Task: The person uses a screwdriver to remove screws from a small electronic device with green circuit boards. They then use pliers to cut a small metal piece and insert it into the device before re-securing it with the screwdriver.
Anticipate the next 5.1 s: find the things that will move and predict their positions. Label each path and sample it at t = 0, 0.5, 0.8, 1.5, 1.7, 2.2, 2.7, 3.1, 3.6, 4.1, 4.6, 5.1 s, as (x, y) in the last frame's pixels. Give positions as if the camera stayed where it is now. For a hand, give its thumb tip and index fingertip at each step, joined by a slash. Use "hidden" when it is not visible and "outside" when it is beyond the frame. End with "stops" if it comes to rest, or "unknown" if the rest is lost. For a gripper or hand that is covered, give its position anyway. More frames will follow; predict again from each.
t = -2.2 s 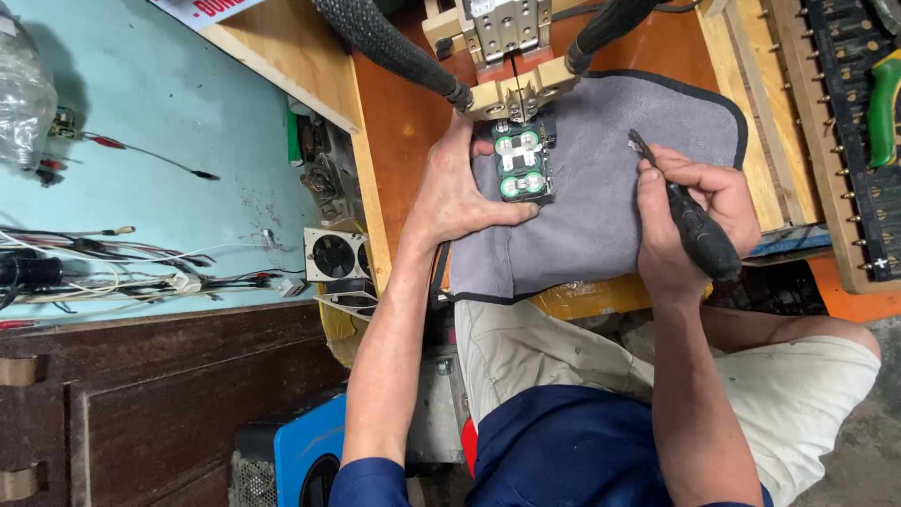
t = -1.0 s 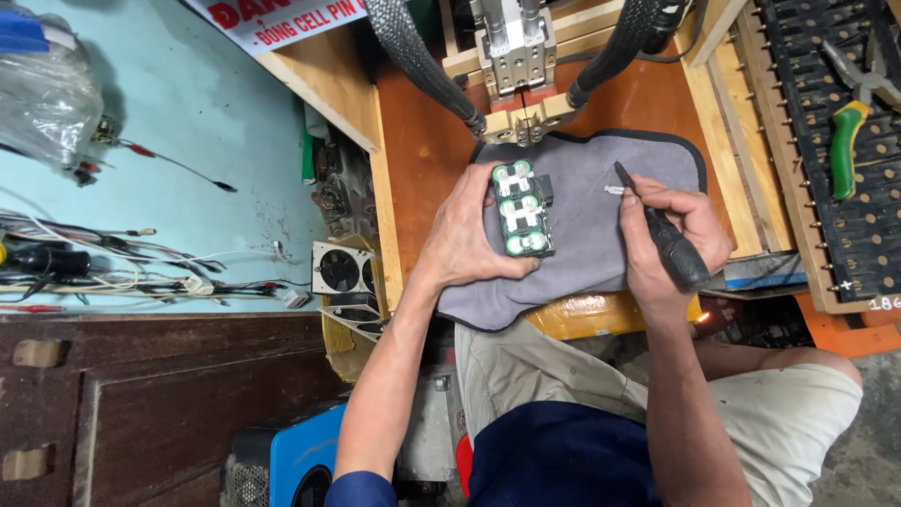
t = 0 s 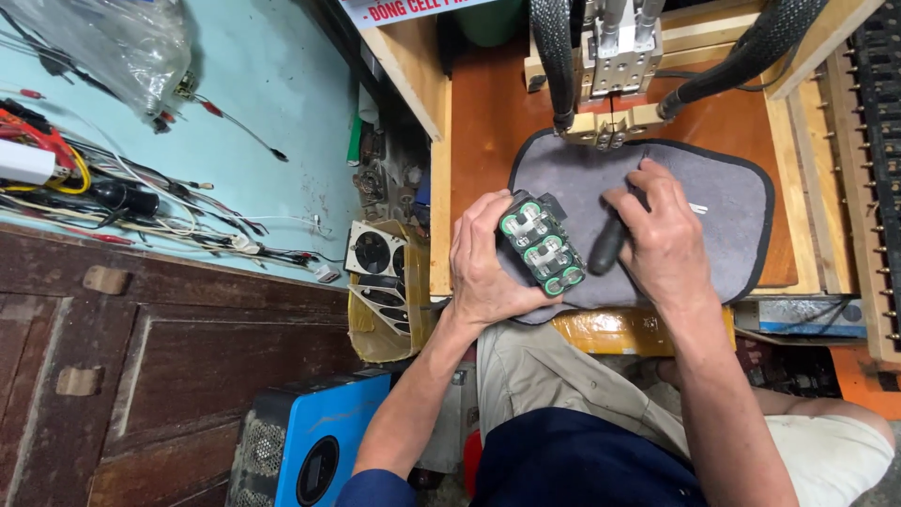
green-cell battery pack: (542, 244) (537, 244) (548, 241) (565, 239) (565, 237) (594, 219) (599, 234) (600, 238) (596, 211) (596, 216) (594, 214) (593, 206)
black-handled screwdriver: (619, 218) (599, 207) (599, 207) (601, 211) (609, 219) (739, 248) (797, 244) (736, 256) (719, 254) (670, 241) (650, 252) (636, 232)
left hand: (578, 286)/(509, 201) (574, 278)/(499, 201) (568, 288)/(532, 192) (570, 285)/(561, 187) (566, 287)/(561, 186) (591, 271)/(589, 168) (609, 278)/(596, 177) (603, 271)/(596, 182) (596, 263)/(592, 165) (597, 261)/(591, 166) (601, 255)/(590, 167) (604, 252)/(588, 163)
right hand: (619, 206)/(612, 199) (688, 204)/(694, 191) (648, 237)/(664, 222) (615, 234)/(583, 225) (620, 230)/(599, 223) (715, 249)/(758, 245) (823, 260)/(827, 240) (702, 239)/(726, 241) (680, 238)/(703, 242) (636, 226)/(659, 230) (616, 240)/(647, 249) (611, 213)/(632, 231)

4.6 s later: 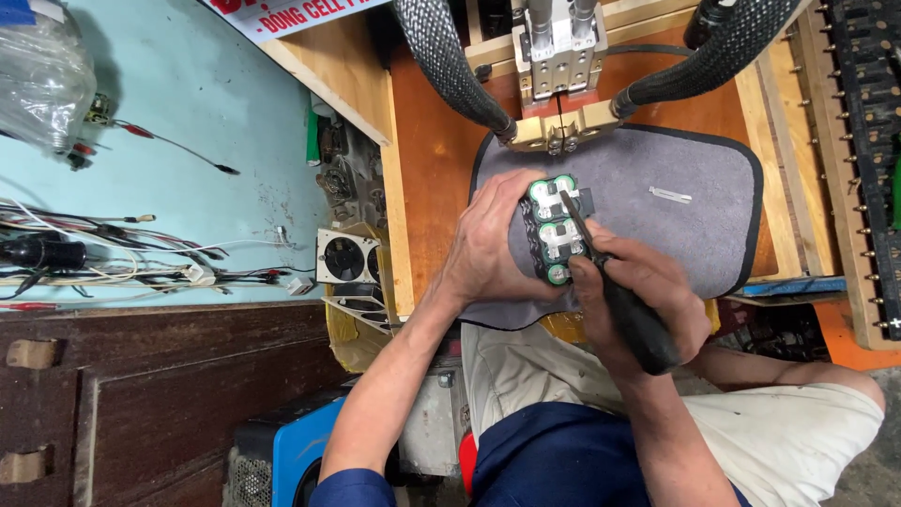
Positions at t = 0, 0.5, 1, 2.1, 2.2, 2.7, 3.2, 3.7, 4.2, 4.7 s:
green-cell battery pack: (556, 228) (553, 218) (555, 212) (552, 197) (552, 198) (552, 196) (552, 196) (553, 197) (565, 199) (564, 197)
black-handled screwdriver: (614, 284) (595, 267) (601, 265) (595, 242) (595, 243) (594, 239) (596, 240) (596, 242) (637, 258) (593, 250)
left hand: (568, 271)/(545, 177) (571, 267)/(544, 171) (558, 271)/(547, 165) (557, 256)/(538, 149) (557, 255)/(536, 148) (561, 255)/(536, 150) (559, 255)/(535, 150) (564, 255)/(540, 152) (574, 263)/(547, 150) (568, 261)/(548, 144)
right hand: (579, 264)/(613, 274) (569, 237)/(594, 258) (579, 222)/(585, 247) (568, 203)/(583, 221) (568, 203)/(583, 221) (569, 201)/(581, 224) (572, 201)/(585, 224) (569, 202)/(580, 221) (606, 213)/(625, 236) (564, 212)/(582, 226)

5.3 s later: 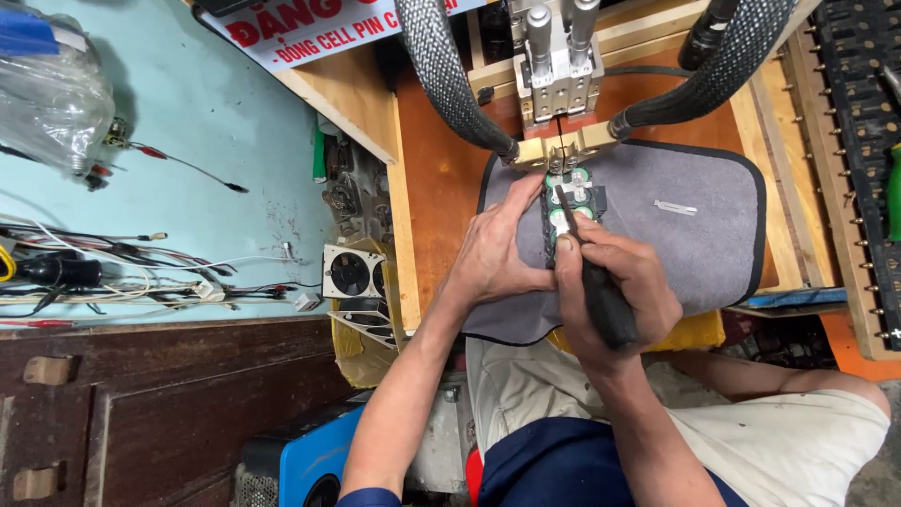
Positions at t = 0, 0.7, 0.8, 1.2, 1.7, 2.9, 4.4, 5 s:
green-cell battery pack: (569, 214) (574, 210) (575, 210) (574, 205) (573, 205) (572, 206) (549, 270) (521, 294)
black-handled screwdriver: (591, 269) (597, 259) (596, 259) (593, 259) (593, 258) (590, 257) (714, 276) (726, 187)
left hand: (566, 279)/(554, 173) (572, 274)/(554, 167) (574, 272)/(555, 166) (566, 253)/(555, 175) (561, 250)/(552, 172) (560, 257)/(548, 174) (566, 310)/(529, 217) (546, 291)/(463, 259)
right hand: (563, 234)/(579, 250) (570, 223)/(584, 237) (568, 223)/(585, 239) (562, 223)/(577, 240) (563, 223)/(578, 239) (564, 224)/(574, 244) (673, 234)/(684, 229) (672, 188)/(704, 147)

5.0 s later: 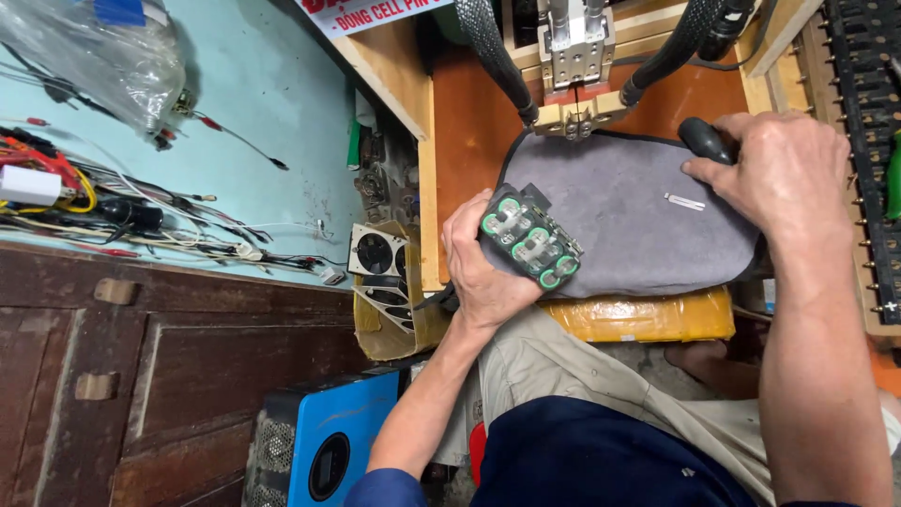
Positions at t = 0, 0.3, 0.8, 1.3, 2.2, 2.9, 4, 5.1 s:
green-cell battery pack: (532, 238) (524, 229) (520, 227) (537, 231) (541, 208) stops
black-handled screwdriver: (735, 162) (733, 162) (788, 150) stops
small metal strip: (686, 201) (686, 201) (678, 192) (677, 195) (683, 181) (599, 270) (580, 299) (625, 280)
green and yellow pliers: (895, 158) (895, 158) (895, 158) (895, 158) (895, 158) (895, 158) (895, 158) (894, 306)
left hand: (556, 242)/(482, 201) (553, 241)/(469, 200) (568, 259)/(478, 197) (477, 220)/(565, 220) (486, 221)/(584, 245) (593, 266)/(599, 257) (598, 321)/(592, 282) (615, 281)/(624, 273)
right hand: (685, 168)/(719, 130) (692, 157)/(710, 141) (691, 188)/(685, 179) (688, 204)/(690, 203) (697, 186)/(696, 181) (609, 280)/(604, 264) (606, 286)/(601, 290) (851, 289)/(853, 308)

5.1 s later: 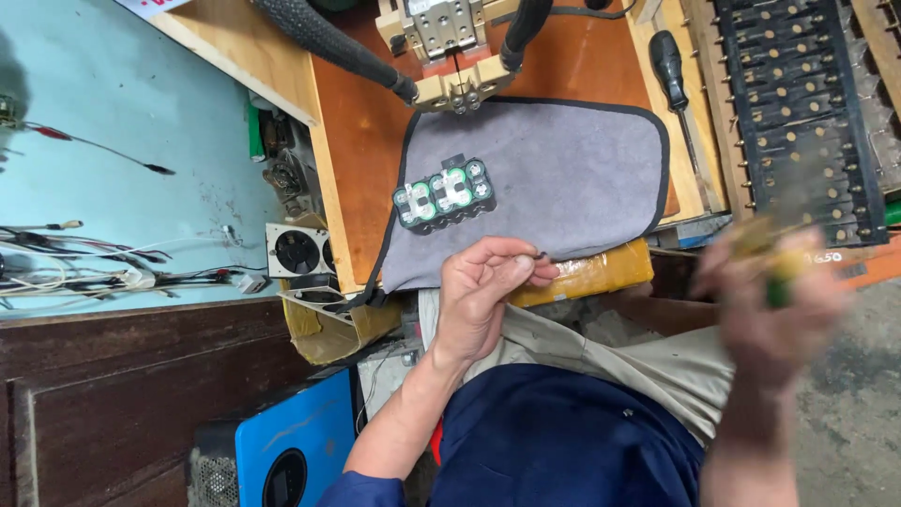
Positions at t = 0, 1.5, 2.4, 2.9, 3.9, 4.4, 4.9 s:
small metal strip: (541, 256) (532, 277) (511, 272) (513, 278) (491, 253) (519, 256) (490, 226)
green and yellow pliers: (777, 253) (572, 321) (560, 326) (558, 327) (820, 140) (771, 147) (771, 147)
left hand: (527, 263)/(536, 252) (525, 279)/(528, 271) (508, 279)/(512, 271) (508, 287)/(512, 279) (488, 270)/(486, 248) (517, 273)/(496, 259) (472, 244)/(480, 222)
right hand: (742, 235)/(745, 254) (560, 336)/(538, 354) (560, 339)/(543, 375) (548, 345)/(550, 380) (788, 152)/(823, 194) (536, 242)/(530, 233) (499, 202)/(495, 200)

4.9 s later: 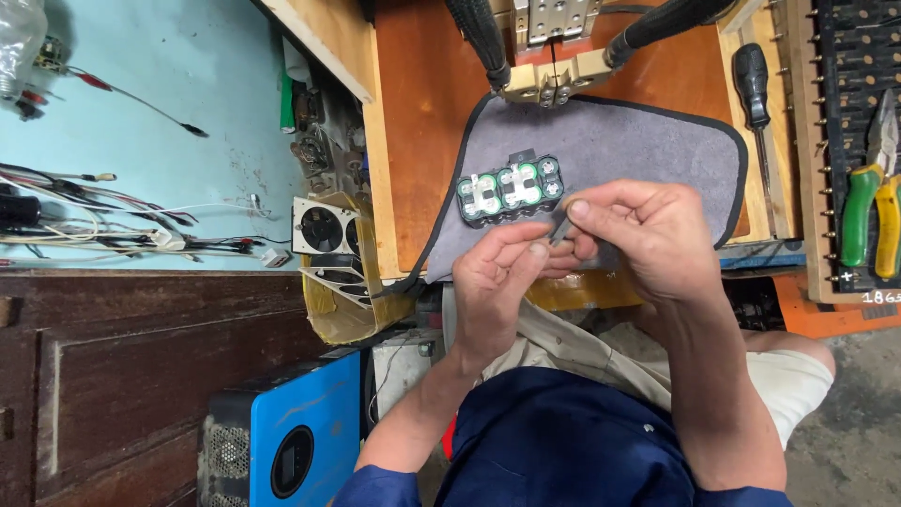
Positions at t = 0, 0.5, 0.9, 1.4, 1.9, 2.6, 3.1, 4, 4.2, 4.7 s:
green-cell battery pack: (510, 189) (510, 189) (510, 189) (510, 192) (542, 181) stops
small metal strip: (560, 230) (576, 248) (568, 244) (597, 183) (567, 215) (549, 217) (553, 217) (553, 217) stops
gray cloth with black trim: (594, 180) (594, 180) (594, 180) (588, 192) (575, 207) (573, 198) stops
left hand: (542, 247)/(550, 224) (568, 253)/(565, 251) (569, 254)/(568, 254) (526, 226)/(513, 167) (514, 175)/(578, 140) (546, 238)/(544, 222) (537, 231)/(540, 221) (546, 231)/(545, 219) (546, 236)/(544, 220) (554, 246)/(559, 167)
right hand: (574, 206)/(567, 203) (587, 226)/(581, 217) (572, 245)/(575, 222) (613, 167)/(620, 150) (580, 214)/(591, 199) (559, 216)/(568, 196) (590, 207)/(583, 190) (562, 210)/(571, 210) stops

